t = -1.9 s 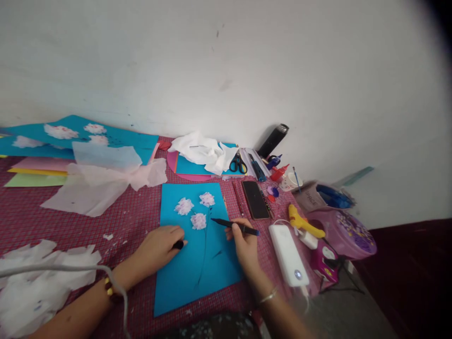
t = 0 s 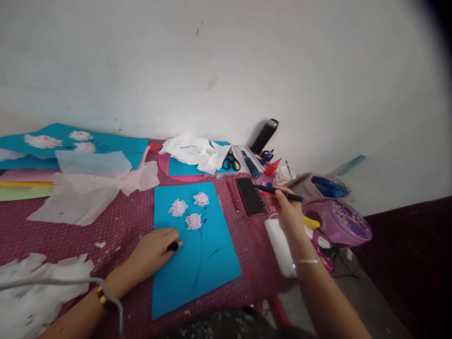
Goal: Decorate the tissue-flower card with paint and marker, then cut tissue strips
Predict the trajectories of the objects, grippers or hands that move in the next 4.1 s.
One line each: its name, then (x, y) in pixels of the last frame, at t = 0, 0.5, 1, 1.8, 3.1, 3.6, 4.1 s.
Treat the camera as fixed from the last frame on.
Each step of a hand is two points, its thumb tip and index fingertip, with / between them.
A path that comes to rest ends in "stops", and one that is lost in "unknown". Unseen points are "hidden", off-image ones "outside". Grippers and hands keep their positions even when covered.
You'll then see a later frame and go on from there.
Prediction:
dark marker pen: (280, 193) (229, 236) (229, 237) (225, 222) (296, 192) (239, 202) (223, 211)
right hand: (246, 188)/(245, 187) (198, 231)/(198, 228) (199, 231)/(198, 230) (194, 218)/(194, 216) (258, 178)/(261, 176) (215, 194)/(214, 195) (195, 205)/(196, 205)

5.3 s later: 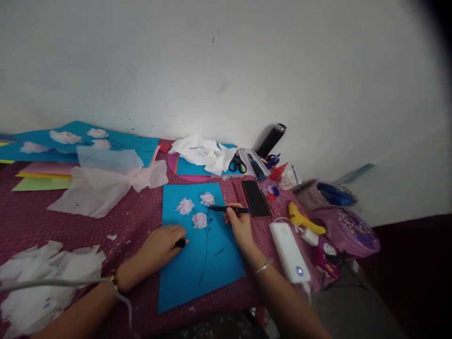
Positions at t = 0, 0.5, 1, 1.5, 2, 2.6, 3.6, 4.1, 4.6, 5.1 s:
dark marker pen: (229, 209) (239, 208) (318, 200) (301, 195) (235, 198) (212, 201) stops
right hand: (201, 204)/(201, 203) (216, 203)/(215, 202) (277, 182)/(274, 187) (263, 184)/(264, 183) (212, 192)/(210, 193) (185, 200)/(187, 200) (187, 201)/(190, 201) (184, 201)/(185, 201) (189, 201)/(190, 201) (187, 202)/(188, 203)

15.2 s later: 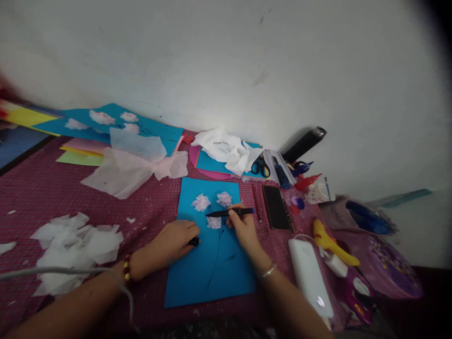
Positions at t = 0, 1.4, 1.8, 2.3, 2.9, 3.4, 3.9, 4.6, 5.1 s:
dark marker pen: (230, 213) (230, 213) (230, 213) (229, 213) (229, 213) (229, 213) (229, 213) (239, 211) (242, 210)
right hand: (201, 206)/(202, 206) (201, 206)/(202, 207) (200, 207)/(201, 207) (200, 207)/(201, 207) (200, 207)/(201, 207) (200, 207)/(201, 207) (200, 207)/(201, 207) (212, 204)/(209, 203) (216, 201)/(215, 205)

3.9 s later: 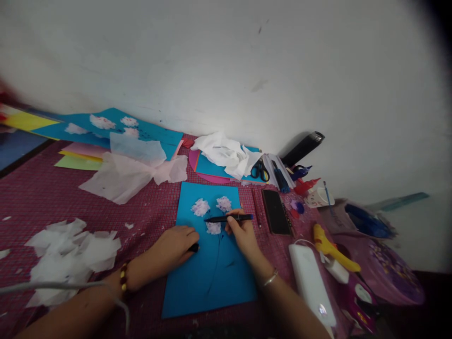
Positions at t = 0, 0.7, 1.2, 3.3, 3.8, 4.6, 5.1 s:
dark marker pen: (229, 218) (239, 216) (242, 216) (341, 233) (345, 239) (257, 222) (247, 225)
black marker cap: (194, 248) (194, 247) (194, 247) hidden hidden (186, 245) (183, 242)
right hand: (200, 213)/(201, 212) (212, 209)/(209, 208) (215, 206)/(215, 210) (289, 204)/(289, 203) (294, 209)/(293, 208) (239, 210)/(233, 214) (221, 212)/(218, 213)

